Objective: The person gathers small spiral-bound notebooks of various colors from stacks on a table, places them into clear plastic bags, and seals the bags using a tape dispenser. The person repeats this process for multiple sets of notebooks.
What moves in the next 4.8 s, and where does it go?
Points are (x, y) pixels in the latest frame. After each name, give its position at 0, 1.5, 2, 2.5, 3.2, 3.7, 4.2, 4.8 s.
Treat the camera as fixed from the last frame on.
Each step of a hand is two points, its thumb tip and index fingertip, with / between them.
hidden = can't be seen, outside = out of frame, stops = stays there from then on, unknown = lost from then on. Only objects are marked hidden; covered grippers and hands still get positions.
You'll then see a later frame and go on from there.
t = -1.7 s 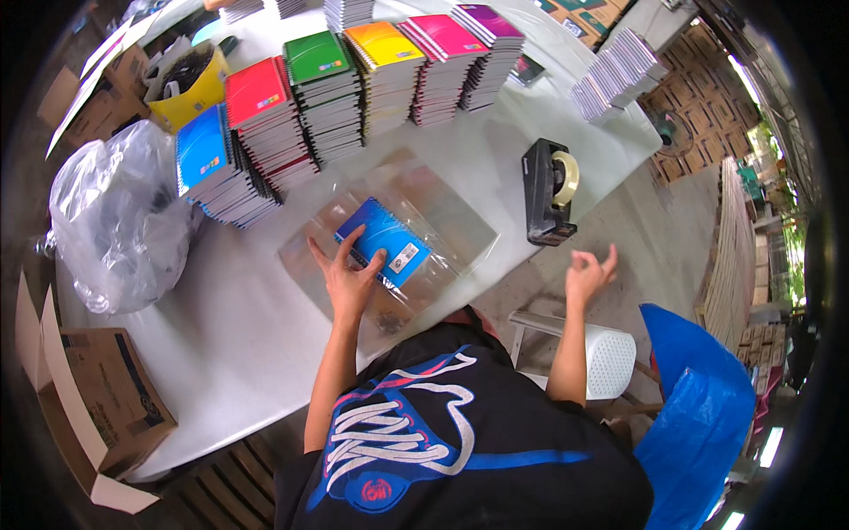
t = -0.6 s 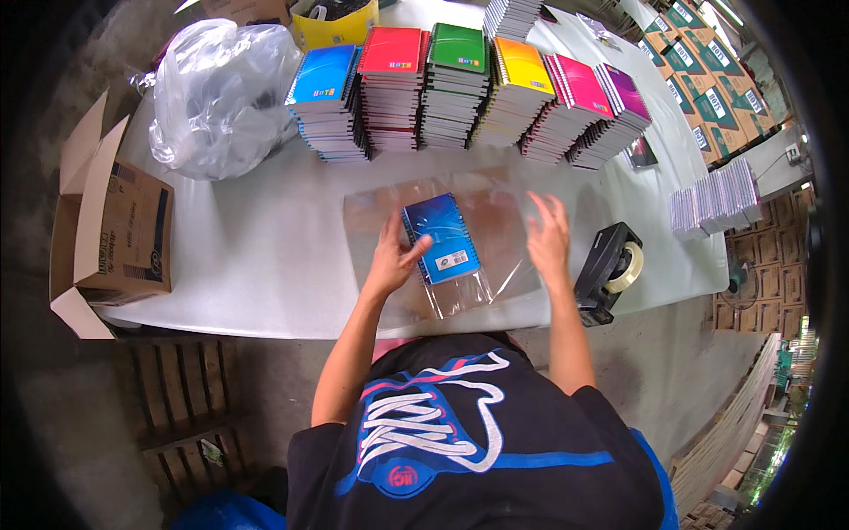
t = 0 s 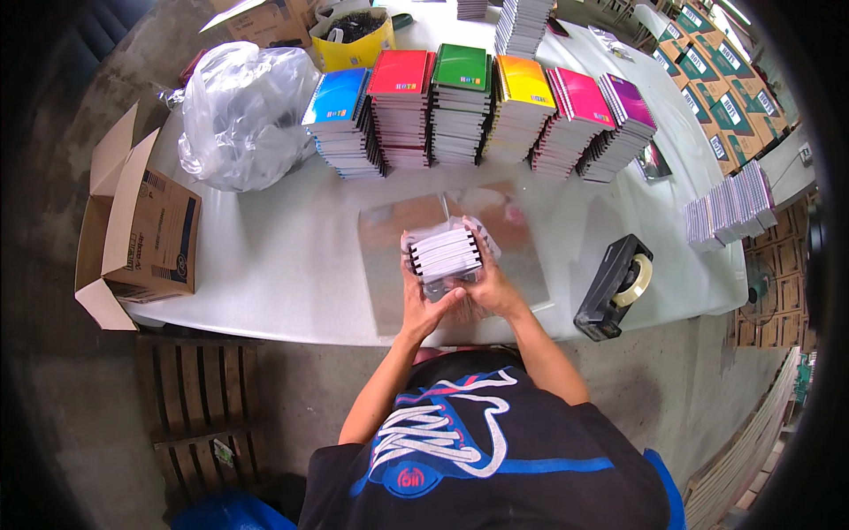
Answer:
left hand: (465, 293)/(401, 237) (419, 255)/(423, 222) (417, 242)/(436, 214) (409, 298)/(442, 246) (396, 304)/(445, 265) (407, 299)/(447, 268) (443, 275)/(431, 253) (438, 247)/(418, 225)
right hand: (444, 283)/(468, 218) (465, 276)/(449, 258) (464, 281)/(448, 258) (621, 318)/(614, 324) (535, 282)/(538, 245) (489, 254)/(482, 195) (448, 261)/(447, 252) (449, 255)/(451, 211)

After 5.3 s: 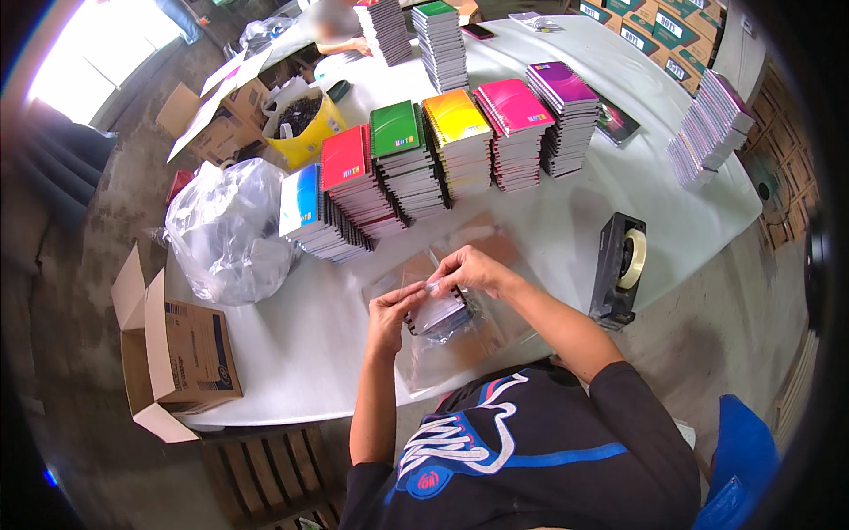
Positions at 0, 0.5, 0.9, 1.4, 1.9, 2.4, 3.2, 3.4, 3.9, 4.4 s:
plastic-wrapped pack of spiral notebooks: (438, 310) (436, 311) (441, 311) (439, 307) (437, 308) (442, 307) (461, 307) (450, 325) (444, 324) (451, 318)
left hand: (424, 295)/(422, 288) (437, 325)/(417, 286) (435, 333)/(446, 322) (438, 327)/(445, 321) (435, 329)/(431, 319) (442, 334)/(430, 315) (438, 350)/(402, 291) (454, 350)/(419, 310) (434, 367)/(394, 340) (448, 374)/(427, 329)
right hand: (438, 293)/(432, 285) (440, 300)/(439, 294) (600, 296)/(607, 282) (631, 294)/(622, 302) (627, 345)/(631, 343) (443, 321)/(447, 344) (468, 334)/(453, 299) (465, 350)/(450, 285) (492, 332)/(486, 293) (490, 344)/(460, 320)

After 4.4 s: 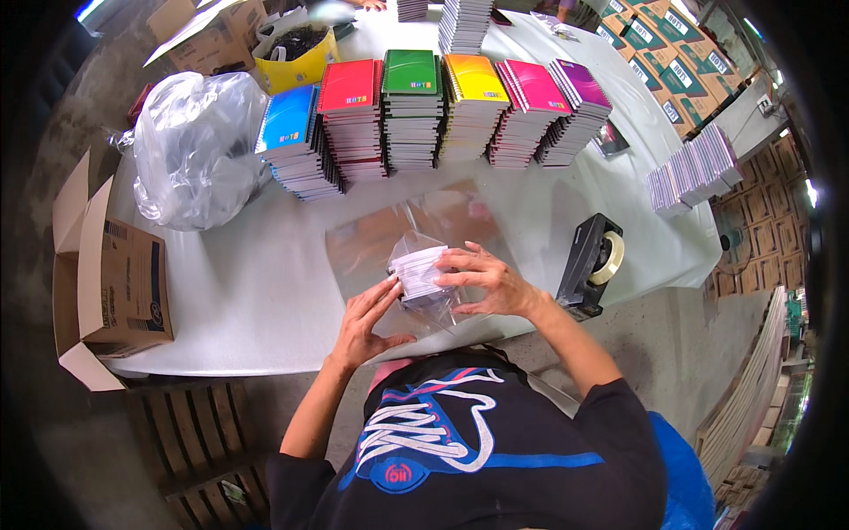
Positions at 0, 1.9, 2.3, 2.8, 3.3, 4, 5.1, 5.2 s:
left hand: (410, 338)/(399, 284) (375, 322)/(432, 285) (369, 322)/(436, 285) (413, 323)/(425, 291) (425, 260)/(395, 226) (433, 272)/(408, 235) (423, 263)/(422, 256) (422, 264)/(421, 258)
right hand: (460, 311)/(438, 280) (590, 315)/(591, 312) (433, 268)/(430, 193) (438, 296)/(429, 284) (426, 277)/(442, 201) (429, 207)/(420, 190) (433, 265)/(430, 249) (434, 267)/(430, 252)

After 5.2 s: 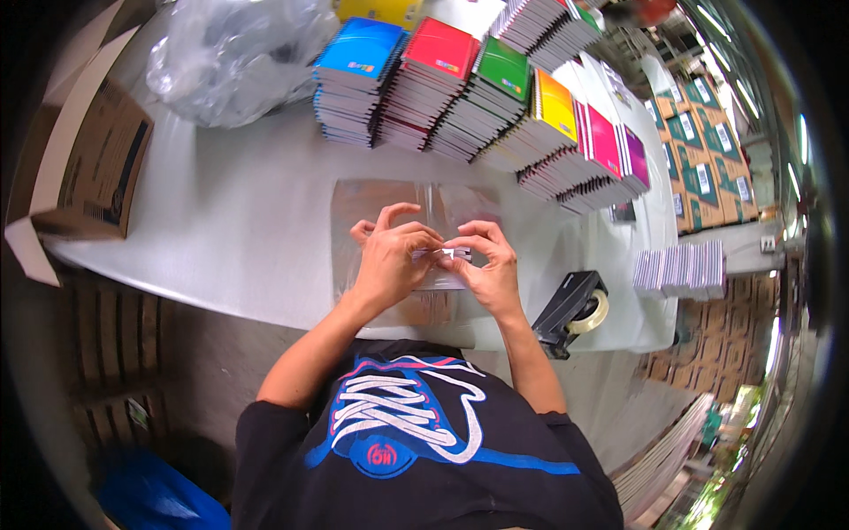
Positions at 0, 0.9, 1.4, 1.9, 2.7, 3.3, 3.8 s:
plastic-wrapped pack of spiral notebooks: (442, 266) (439, 267) (441, 265) (440, 265) (438, 267) (437, 270) (487, 276)
left hand: (435, 254)/(437, 248) (410, 284)/(437, 275) (408, 285)/(437, 274) (407, 286)/(437, 276) (408, 289)/(427, 261) (401, 295)/(436, 261) (457, 340)/(507, 357)
right hand: (446, 263)/(449, 246) (572, 344)/(569, 343) (577, 340)/(564, 337) (543, 368)/(549, 352) (513, 331)/(500, 328) (422, 285)/(408, 312) (517, 319)/(497, 297)

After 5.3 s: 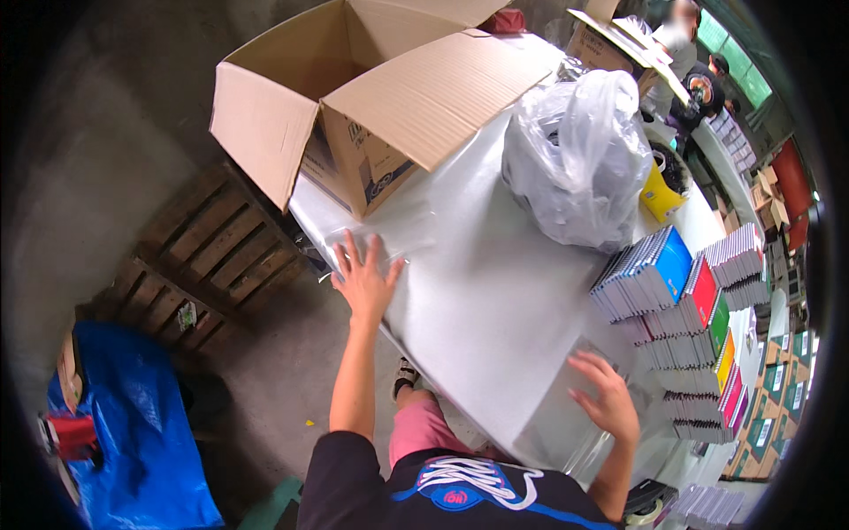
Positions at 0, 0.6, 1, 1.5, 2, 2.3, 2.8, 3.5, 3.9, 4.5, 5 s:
black tape dispenser: (647, 503) (647, 503) (647, 503) (647, 503) (647, 503) (630, 506) (630, 497) (645, 493) stops
clear plastic bag: (570, 411) (560, 382) (595, 454) (591, 415) stops
bunch of assorted colored spiral notebooks: (674, 262) (674, 262) (674, 262) (674, 262) (674, 262) (674, 262) (674, 262) (668, 256) (669, 246) (660, 233) (665, 234)
left hand: (393, 258)/(373, 241) (561, 354)/(576, 408) (600, 442)/(632, 416) (550, 388)/(557, 345) (572, 453)/(596, 427) (563, 482)/(594, 463) (564, 484)/(603, 461) (647, 249)/(620, 228) (639, 247)/(618, 232) (649, 230)/(642, 216) (656, 231)/(651, 215)
right hand: (566, 398)/(569, 364) (571, 414)/(545, 334) (607, 463)/(600, 418) (603, 442)/(620, 425) (606, 499)/(620, 507) (596, 519)/(603, 527) (609, 495)/(606, 506) (648, 302)/(667, 295) (648, 271)/(678, 265) (671, 302)/(692, 271) (659, 304)/(673, 290)

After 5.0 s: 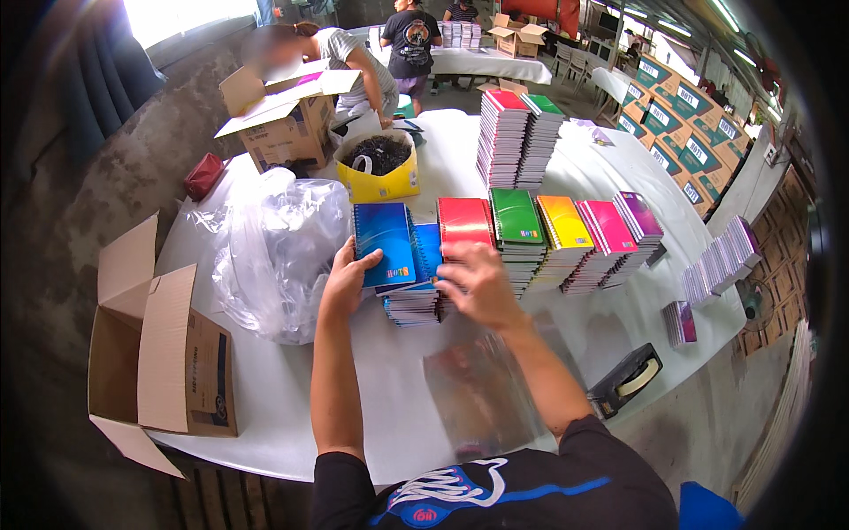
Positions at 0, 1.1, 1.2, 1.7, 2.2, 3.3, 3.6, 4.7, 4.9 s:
bunch of assorted colored spiral notebooks: (385, 245) (447, 299) (457, 298) (461, 303) (471, 309) (520, 337) (520, 333) (544, 354) (540, 347)
left hand: (382, 247)/(375, 233) (434, 291)/(435, 275) (441, 292)/(440, 276) (444, 286)/(446, 279) (451, 288)/(456, 282) (511, 331)/(510, 317) (514, 323)/(512, 312) (520, 337)/(530, 330) (519, 339)/(526, 325)
right hand: (445, 285)/(444, 262) (531, 274)/(520, 214) (533, 266)/(524, 217) (547, 224)/(541, 207) (553, 248)/(535, 226) (613, 264)/(611, 220) (627, 255)/(611, 227) (643, 259)/(648, 206) (620, 262)/(614, 209)

